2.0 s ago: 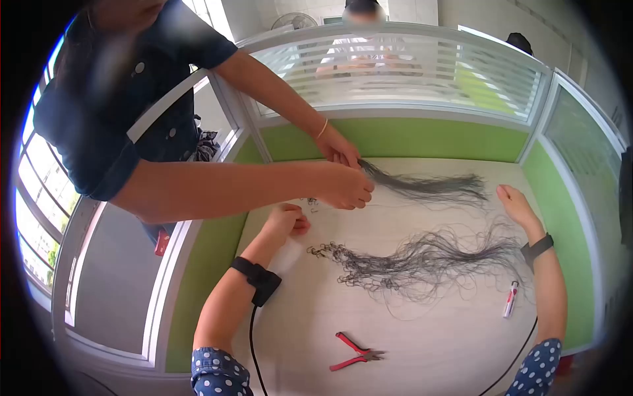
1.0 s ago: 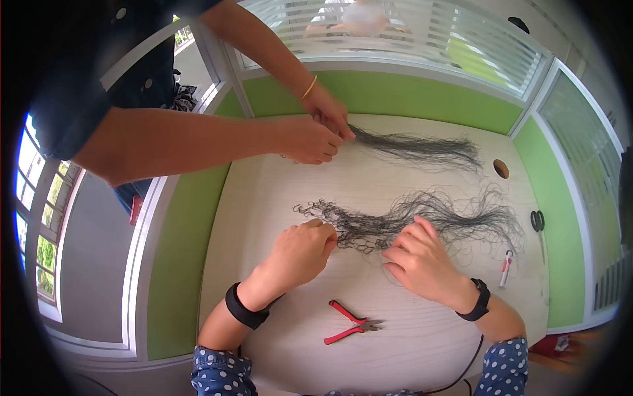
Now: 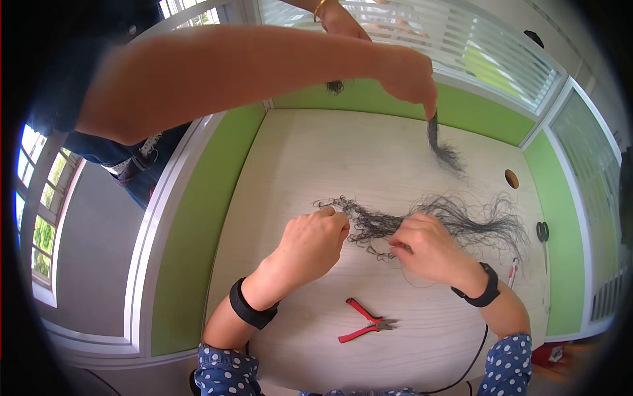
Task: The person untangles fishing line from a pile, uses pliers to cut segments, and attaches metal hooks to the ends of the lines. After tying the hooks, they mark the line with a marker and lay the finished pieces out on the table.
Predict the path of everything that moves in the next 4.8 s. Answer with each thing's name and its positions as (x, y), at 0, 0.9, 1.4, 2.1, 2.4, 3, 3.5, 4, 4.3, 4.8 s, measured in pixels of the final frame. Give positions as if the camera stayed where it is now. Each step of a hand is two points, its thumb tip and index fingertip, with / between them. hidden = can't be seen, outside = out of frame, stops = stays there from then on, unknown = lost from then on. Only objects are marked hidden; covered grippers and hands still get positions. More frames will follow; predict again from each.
left hand: (340, 230)/(339, 232) (350, 241)/(347, 241) (370, 258)/(368, 255) (389, 233)/(389, 227) (411, 241)/(411, 233) (415, 223)/(412, 221) (406, 216)/(398, 214) (405, 219)/(400, 216) (412, 219)/(411, 210) (416, 216)/(415, 211)
right hand: (396, 253)/(397, 249) (416, 282)/(412, 268) (438, 280)/(439, 269) (450, 241)/(454, 243) (441, 237)/(443, 237) (430, 267)/(433, 263) (432, 234)/(434, 231) (429, 230)/(431, 227) (430, 223)/(430, 226) (451, 215)/(445, 211)

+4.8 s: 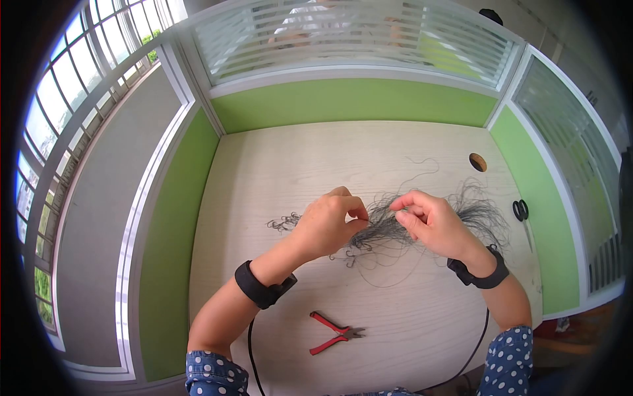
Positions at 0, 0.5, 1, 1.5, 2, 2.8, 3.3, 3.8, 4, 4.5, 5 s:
metal fishing hook with dark line: (372, 220) (330, 217) (299, 246) (315, 319) (219, 230) (334, 277) (341, 289) (384, 310) (373, 292) (375, 286) (383, 289)
left hand: (363, 224)/(361, 218) (324, 218)/(324, 216) (293, 243)/(290, 239) (291, 323)/(292, 326) (213, 237)/(204, 234) (323, 266)/(320, 265) (331, 304)/(327, 303) (374, 312)/(368, 311) (363, 296)/(359, 297) (368, 295)/(365, 284) (343, 339)/(339, 323)
right hand: (398, 217)/(394, 213) (433, 235)/(423, 251) (599, 205)/(607, 199) (607, 211)/(608, 186) (497, 256)/(488, 261) (603, 226)/(616, 237) (443, 296)/(437, 304) (418, 284)/(397, 281) (383, 302)/(378, 292) (385, 291)/(387, 288) (393, 296)/(397, 296)

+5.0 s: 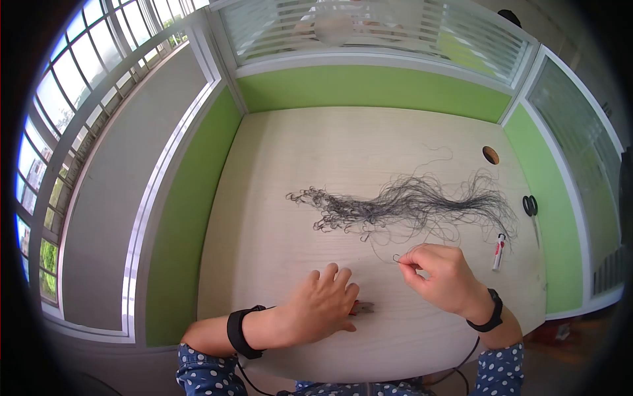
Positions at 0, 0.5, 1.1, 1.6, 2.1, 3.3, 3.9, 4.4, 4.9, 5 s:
red-handled pliers: (354, 309) (369, 279) (372, 229) (373, 233) (375, 234) (374, 287) (371, 282) stops
metal fishing hook with dark line: (397, 258) (397, 259) (398, 197) (389, 203) (388, 205) (388, 264) stops
left hand: (353, 312)/(351, 294) (367, 265)/(385, 287) (361, 198)/(394, 231) (361, 208)/(388, 242) (367, 213)/(387, 249) (369, 263)/(371, 299) (366, 258)/(372, 291) stops
right hand: (406, 266)/(410, 265) (403, 267)/(408, 264) (407, 203)/(412, 200) (396, 210)/(402, 208) (396, 213)/(401, 211) (393, 288)/(412, 275) (397, 276)/(406, 276) stops

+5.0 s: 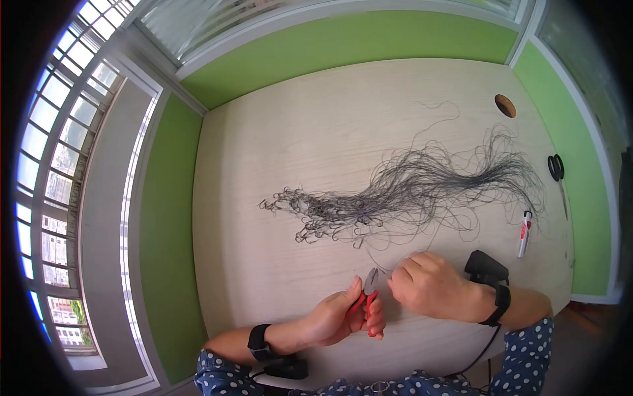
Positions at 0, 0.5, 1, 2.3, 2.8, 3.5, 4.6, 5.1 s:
red-handled pliers: (366, 297) (357, 282) (354, 278) (372, 292) (376, 301) (375, 302) (373, 311) (370, 311)
metal fishing hook with dark line: (386, 276) (383, 286) (376, 284) (384, 275) (384, 277) (383, 277) (380, 288) (377, 287)
left hand: (355, 273)/(370, 313) (360, 277)/(372, 296) (366, 284)/(371, 294) (369, 293)/(380, 307) (358, 289)/(388, 314) (363, 289)/(384, 321) (362, 294)/(371, 334) (356, 293)/(365, 334)
right hand: (399, 286)/(407, 285) (393, 291)/(397, 289) (386, 299)/(391, 290) (395, 284)/(397, 284) (393, 287)/(398, 284) (393, 288)/(397, 284) (399, 299)/(414, 301) (400, 298)/(415, 303)

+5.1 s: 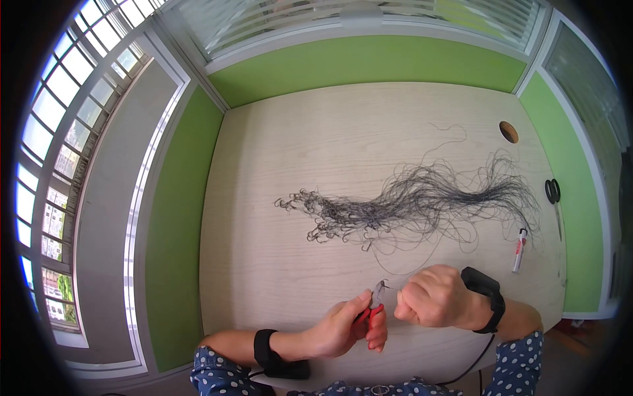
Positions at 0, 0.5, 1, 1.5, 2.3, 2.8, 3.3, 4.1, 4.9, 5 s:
red-handled pliers: (373, 310) (370, 322) (350, 323) stops
metal fishing hook with dark line: (384, 284) (405, 288) (384, 305) (358, 273) (298, 133) (282, 139) stops
left hand: (364, 288)/(369, 329) (375, 328)/(366, 312) (373, 294)/(380, 293) (352, 259)/(353, 269) (294, 128)/(293, 138) (277, 136)/(276, 141) (278, 136)/(275, 138) (260, 141)/(265, 140) (268, 209)/(270, 207) (275, 215)/(271, 218)
right hand: (404, 296)/(417, 301) (410, 286)/(422, 292) (389, 308)/(404, 310) (478, 279)/(438, 277) (504, 99)/(496, 110) (494, 107)/(495, 114) (496, 114)/(497, 113) (482, 201)/(481, 185) (378, 250)/(377, 244) (374, 251)/(373, 248)

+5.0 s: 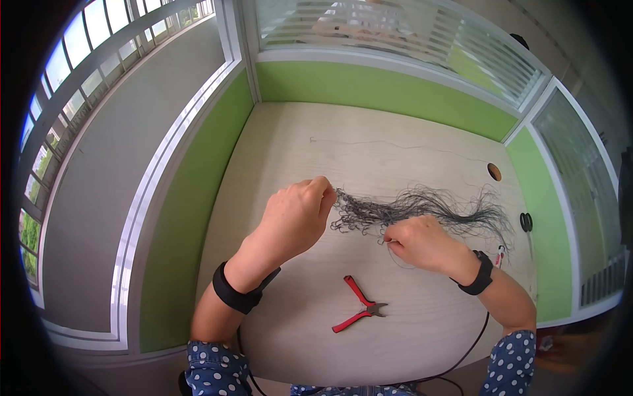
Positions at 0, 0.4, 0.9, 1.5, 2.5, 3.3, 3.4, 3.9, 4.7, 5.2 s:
metal fishing hook with dark line: (381, 241) (379, 240) (378, 246) (378, 248) (372, 279) (236, 192) (269, 176) (412, 325) (405, 277) (394, 270)
left hand: (330, 192)/(322, 195) (347, 222)/(338, 223) (359, 251)/(355, 246) (378, 250)/(380, 241) (371, 278)/(367, 275) (269, 179)/(272, 187) (278, 170)/(278, 172) (397, 323)/(412, 316) (392, 275)/(399, 272) (393, 267)/(401, 262)
right hand: (394, 241)/(392, 240) (390, 240)/(391, 236) (393, 240)/(395, 234) (392, 251)/(394, 251) (573, 188)/(571, 172) (484, 278)/(472, 283) (518, 304)/(498, 313) (579, 205)/(572, 184) (512, 231)/(486, 246) (420, 276)/(417, 271)

